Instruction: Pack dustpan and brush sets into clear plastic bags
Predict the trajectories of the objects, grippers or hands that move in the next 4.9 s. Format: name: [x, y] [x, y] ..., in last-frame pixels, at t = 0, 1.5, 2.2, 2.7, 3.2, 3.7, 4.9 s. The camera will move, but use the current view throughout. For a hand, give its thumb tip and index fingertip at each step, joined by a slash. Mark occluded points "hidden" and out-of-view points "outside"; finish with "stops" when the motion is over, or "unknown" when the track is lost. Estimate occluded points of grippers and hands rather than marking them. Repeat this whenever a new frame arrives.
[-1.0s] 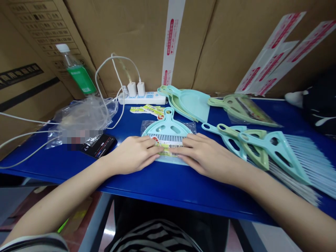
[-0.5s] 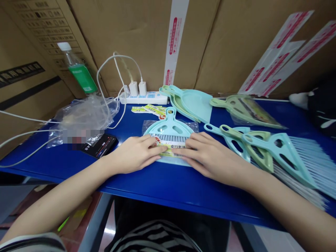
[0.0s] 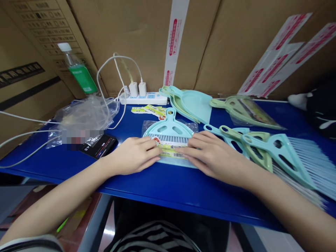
left hand: [160, 158]/[158, 154] [149, 140]/[153, 141] [155, 154]/[166, 151] [148, 151]/[158, 153] [136, 145]/[146, 150] [139, 143]/[137, 151] [141, 141]/[139, 147]
right hand: [185, 153]/[175, 154] [187, 152]/[174, 153] [188, 153]/[171, 152] [190, 153]/[180, 157] [203, 152]/[194, 161] [203, 151]/[204, 162] [194, 153]/[200, 161]

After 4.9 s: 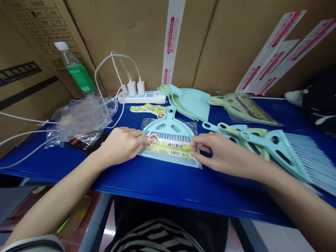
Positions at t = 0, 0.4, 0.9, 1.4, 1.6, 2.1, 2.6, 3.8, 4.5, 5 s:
left hand: [140, 139]/[137, 145] [139, 140]/[139, 145] [140, 142]/[141, 145] [140, 142]/[141, 145] [139, 142]/[140, 145] [138, 147]/[141, 152] [140, 148]/[140, 152] [145, 148]/[150, 151] [143, 151]/[155, 153] [135, 145]/[143, 154]
right hand: [192, 150]/[198, 157] [192, 150]/[208, 156] [196, 149]/[207, 153] [198, 150]/[204, 152] [198, 150]/[204, 152] [201, 153]/[211, 155] [199, 153]/[209, 155] [189, 148]/[186, 152] [186, 156]/[186, 162] [194, 154]/[202, 162]

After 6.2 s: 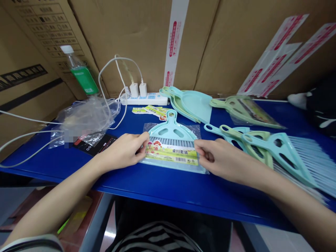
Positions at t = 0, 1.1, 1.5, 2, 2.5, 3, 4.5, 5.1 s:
left hand: [142, 148]/[141, 150] [153, 156]/[169, 153] [149, 154]/[160, 155] [144, 150]/[154, 156] [140, 149]/[142, 156] [145, 149]/[142, 153] [147, 147]/[144, 145] [143, 147]/[144, 146]
right hand: [204, 157]/[209, 159] [181, 160]/[169, 158] [187, 161]/[180, 163] [199, 162]/[199, 167] [193, 155]/[206, 164] [201, 153]/[197, 152] [197, 152]/[202, 152] [204, 155]/[200, 155]

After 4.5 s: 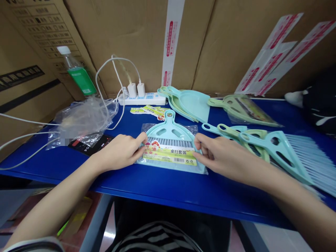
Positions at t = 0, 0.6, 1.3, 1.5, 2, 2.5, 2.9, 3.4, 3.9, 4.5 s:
right hand: [194, 152]/[199, 152] [201, 154]/[197, 154] [194, 148]/[204, 156] [194, 148]/[204, 156] [193, 152]/[200, 155] [190, 154]/[202, 159] [191, 155]/[210, 159] [195, 153]/[213, 161] [189, 154]/[217, 159] [199, 155]/[216, 160]

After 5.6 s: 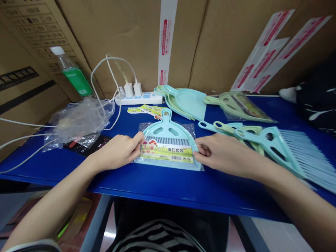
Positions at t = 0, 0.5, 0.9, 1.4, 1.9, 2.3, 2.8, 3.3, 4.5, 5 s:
light blue dustpan and brush set in clear bag: [167, 142] [167, 143] [167, 143] [166, 143] [167, 141] [165, 137] [164, 136] [165, 135] [179, 142] [176, 135]
left hand: [139, 146]/[138, 148] [139, 143]/[137, 145] [143, 144]/[139, 144] [139, 144]/[137, 146] [141, 148]/[139, 150] [144, 151]/[139, 157] [146, 154]/[141, 159] [146, 154]/[144, 158] [145, 142]/[142, 134] [144, 141]/[138, 137]
right hand: [197, 154]/[210, 157] [185, 145]/[208, 151] [184, 148]/[201, 148] [188, 145]/[200, 147] [191, 137]/[196, 137] [187, 130]/[188, 117] [186, 132]/[178, 126] [183, 135]/[176, 129] [189, 121]/[178, 119] [185, 136]/[174, 125]

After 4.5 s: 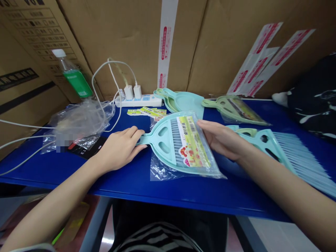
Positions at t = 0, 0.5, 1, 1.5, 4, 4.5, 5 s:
light blue dustpan and brush set in clear bag: [178, 143] [176, 137] [175, 138] [173, 132] hidden hidden [231, 104]
right hand: [188, 123]/[178, 122] [185, 138]/[173, 127] [184, 146]/[174, 122] [185, 139]/[176, 122] unknown

